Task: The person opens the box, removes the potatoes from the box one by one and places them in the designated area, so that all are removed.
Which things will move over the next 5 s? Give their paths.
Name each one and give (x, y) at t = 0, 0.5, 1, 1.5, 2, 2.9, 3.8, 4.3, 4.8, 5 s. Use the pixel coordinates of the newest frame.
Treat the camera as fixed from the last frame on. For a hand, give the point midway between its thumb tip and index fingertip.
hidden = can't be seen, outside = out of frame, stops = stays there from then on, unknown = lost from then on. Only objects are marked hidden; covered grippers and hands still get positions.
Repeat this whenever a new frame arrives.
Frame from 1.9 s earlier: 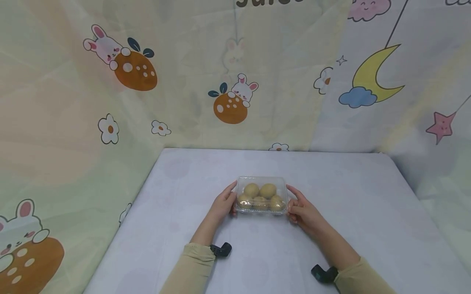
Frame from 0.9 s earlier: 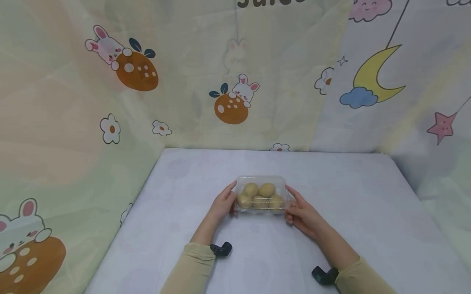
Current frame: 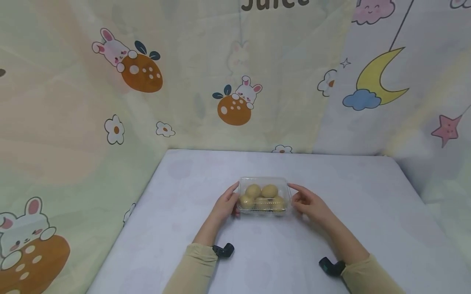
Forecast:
right hand: (292, 195) (291, 192) (291, 177) (291, 166) (289, 162) (288, 161) (286, 168) (288, 163) (264, 179) (257, 188)

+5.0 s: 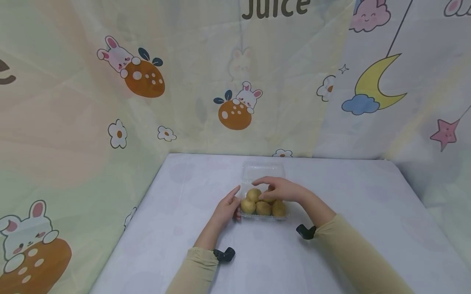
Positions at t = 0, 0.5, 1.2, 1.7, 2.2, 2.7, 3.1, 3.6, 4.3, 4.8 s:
small yellow potato: (248, 207) (248, 207) (248, 205) (253, 200) (278, 188) (298, 189) (300, 191) (301, 192) (295, 200) (295, 200)
right hand: (257, 192) (249, 204) (248, 207) (253, 200) (280, 189) (300, 188) (303, 190) stops

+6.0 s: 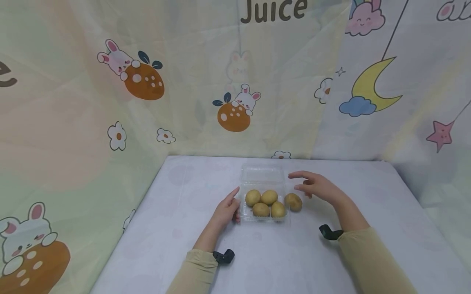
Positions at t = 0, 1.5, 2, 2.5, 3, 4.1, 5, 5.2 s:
small yellow potato: (253, 198) (253, 198) (248, 201) (249, 200) (249, 200) (275, 186) (309, 192) (310, 195)
right hand: (293, 183) (257, 196) (250, 199) (250, 200) (250, 200) (277, 185) (311, 191) (312, 194)

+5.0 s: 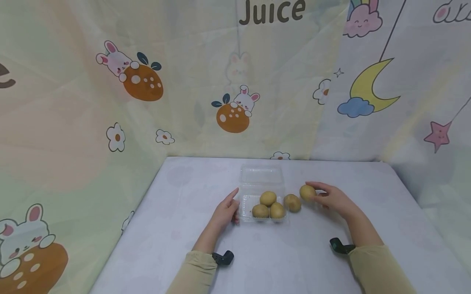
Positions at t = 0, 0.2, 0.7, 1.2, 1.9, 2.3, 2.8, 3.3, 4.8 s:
right hand: (310, 192) (311, 194) (312, 197) (313, 196) (312, 197) (314, 194) (300, 189) (273, 192) (258, 212)

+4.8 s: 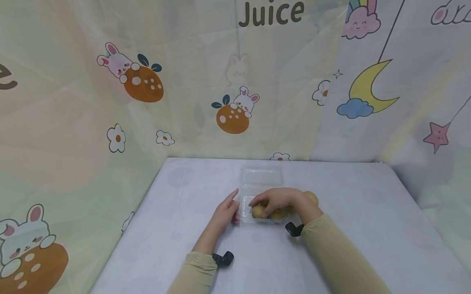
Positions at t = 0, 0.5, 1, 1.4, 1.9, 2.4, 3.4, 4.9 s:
small yellow potato: (259, 212) (259, 211) (260, 212) (260, 210) (266, 201) (284, 192) (325, 196) (325, 198)
right hand: (257, 213) (257, 214) (258, 214) (259, 212) (265, 202) (284, 192) (325, 194) (328, 197)

